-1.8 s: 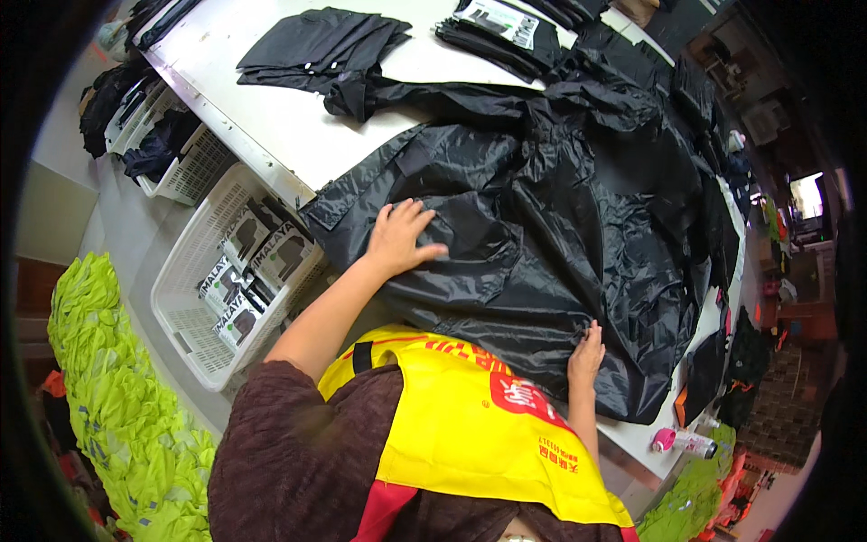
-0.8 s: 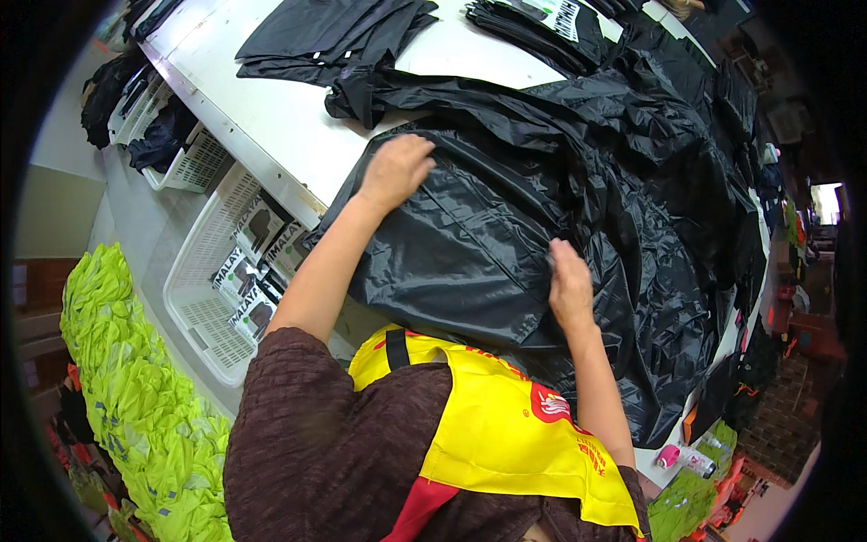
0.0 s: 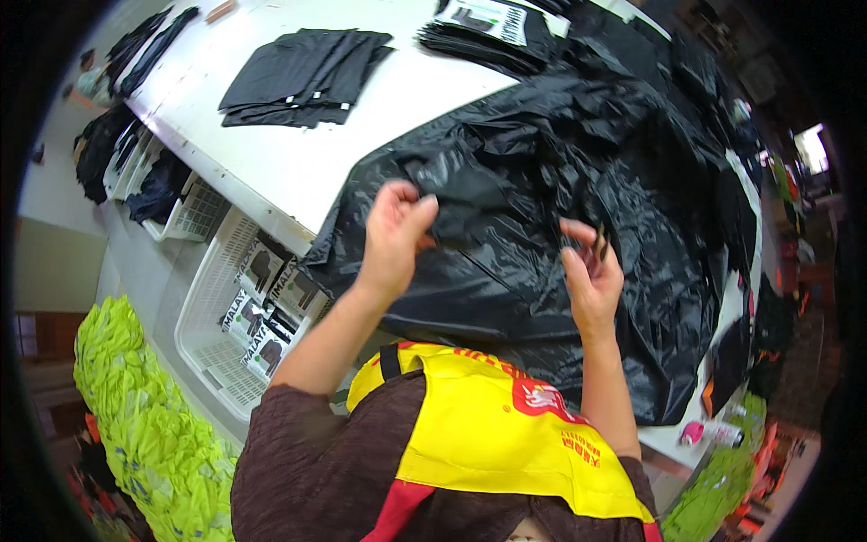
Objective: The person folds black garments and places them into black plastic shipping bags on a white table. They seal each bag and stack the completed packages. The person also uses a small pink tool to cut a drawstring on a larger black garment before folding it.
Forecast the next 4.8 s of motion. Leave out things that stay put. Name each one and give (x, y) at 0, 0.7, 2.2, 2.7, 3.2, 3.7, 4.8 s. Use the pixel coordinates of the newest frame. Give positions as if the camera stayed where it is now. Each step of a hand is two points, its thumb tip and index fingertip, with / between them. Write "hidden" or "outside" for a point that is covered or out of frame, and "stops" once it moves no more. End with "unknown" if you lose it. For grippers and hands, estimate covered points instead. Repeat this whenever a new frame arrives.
large shiny black jacket: (549, 230) (564, 270) (572, 286) (575, 283) (574, 282) (563, 268) (569, 244)
small metal thread snips: (600, 244) (587, 300) (596, 381) (573, 349) (570, 353) hidden (620, 310)
left hand: (431, 202)/(420, 197) (516, 297)/(523, 301) (542, 329)/(549, 339) (544, 326)/(551, 336) (543, 325)/(551, 333) (498, 379)/(500, 355) (515, 342)/(505, 330)
right hand: (562, 253)/(565, 231) (563, 306)/(557, 300) (567, 384)/(567, 376) (574, 366)/(584, 334) (569, 367)/(579, 336) (551, 341)/(560, 342) (591, 311)/(601, 308)

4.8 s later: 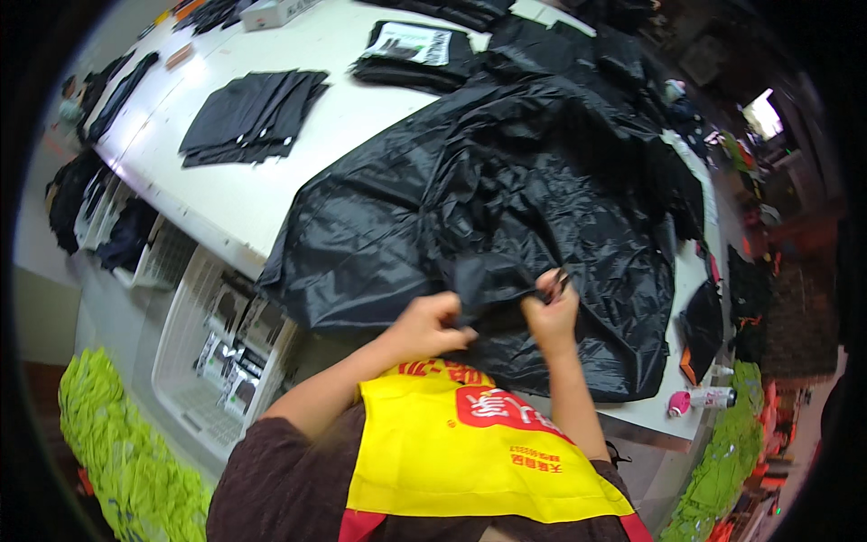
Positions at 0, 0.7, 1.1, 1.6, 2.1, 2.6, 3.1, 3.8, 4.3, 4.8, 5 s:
large shiny black jacket: (494, 230) (528, 237) (516, 242) (507, 273) (522, 272) (534, 273) (525, 256) (536, 266) stops
small metal thread snips: (558, 285) (627, 332) (653, 351) (642, 368) (629, 385) (596, 356) (603, 337) (610, 354) (589, 365) (591, 369) (624, 374)
left hand: (457, 330)/(445, 319) (261, 238)/(263, 234) (241, 174)/(240, 147) (461, 299)/(468, 273) (548, 369)/(563, 336) (553, 324)/(557, 334) (514, 284)/(529, 306) (557, 338)/(564, 337) (562, 359)/(569, 358) (566, 344)/(570, 350) (567, 340)/(569, 349)
right hand: (530, 292)/(538, 286) (642, 367)/(646, 369) (630, 340)/(634, 338) (554, 383)/(560, 382) (610, 378)/(609, 374) (578, 358)/(580, 338) (584, 343)/(578, 339) (581, 350)/(590, 336) (584, 362)/(587, 355) (580, 363)/(590, 359) (600, 376)/(603, 361)

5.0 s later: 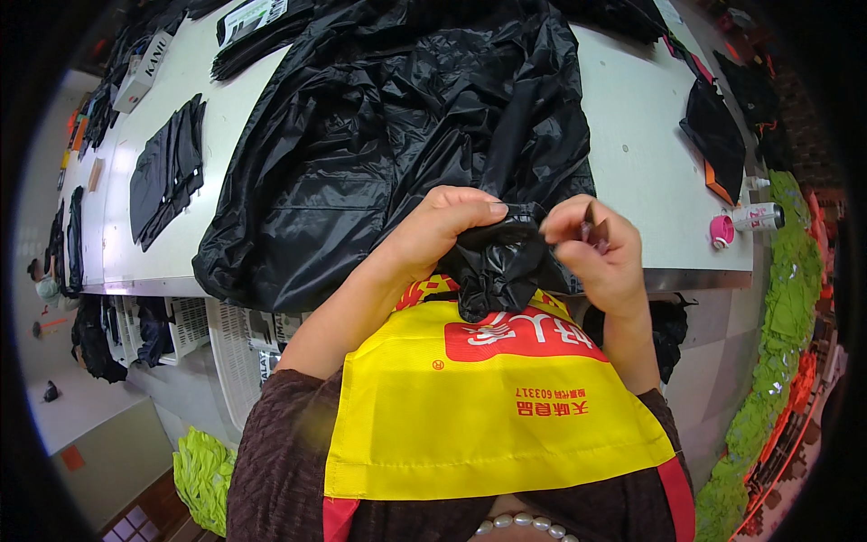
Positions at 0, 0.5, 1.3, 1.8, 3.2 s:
large shiny black jacket: (413, 142) (416, 145) (418, 153) (434, 152) (430, 165)
small metal thread snips: (592, 229) (554, 233) (535, 226) (524, 234) (588, 271)
left hand: (496, 210)/(507, 218) (498, 201)/(512, 220) (500, 203)/(517, 221) (468, 295)/(470, 237) (200, 257)/(201, 242)
right hand: (554, 244)/(551, 221) (552, 245)/(551, 211) (547, 239)/(549, 217) (503, 248)/(521, 233) (577, 282)/(585, 277)

